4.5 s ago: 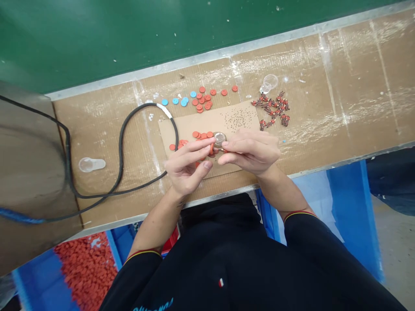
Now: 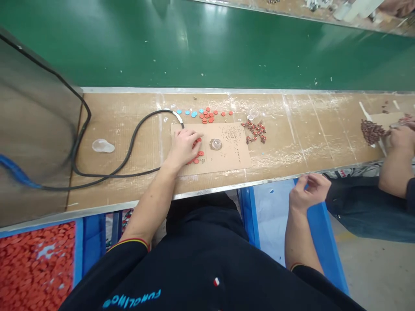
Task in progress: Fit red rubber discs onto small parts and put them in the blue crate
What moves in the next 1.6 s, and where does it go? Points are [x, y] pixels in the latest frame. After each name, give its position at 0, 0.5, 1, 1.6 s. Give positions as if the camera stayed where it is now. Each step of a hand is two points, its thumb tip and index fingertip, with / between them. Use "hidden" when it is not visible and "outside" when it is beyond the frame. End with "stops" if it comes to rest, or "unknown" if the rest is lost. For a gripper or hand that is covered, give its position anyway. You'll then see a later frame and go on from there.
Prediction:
small red and black metal part: hidden hidden [251, 139] [230, 123]
left hand: [198, 141]/[204, 138] [197, 135]/[201, 130] [198, 135]/[199, 133] [190, 135]/[191, 134]
right hand: [302, 176]/[305, 176] [245, 137]/[246, 138] [252, 140]/[248, 138] [232, 118]/[227, 119]

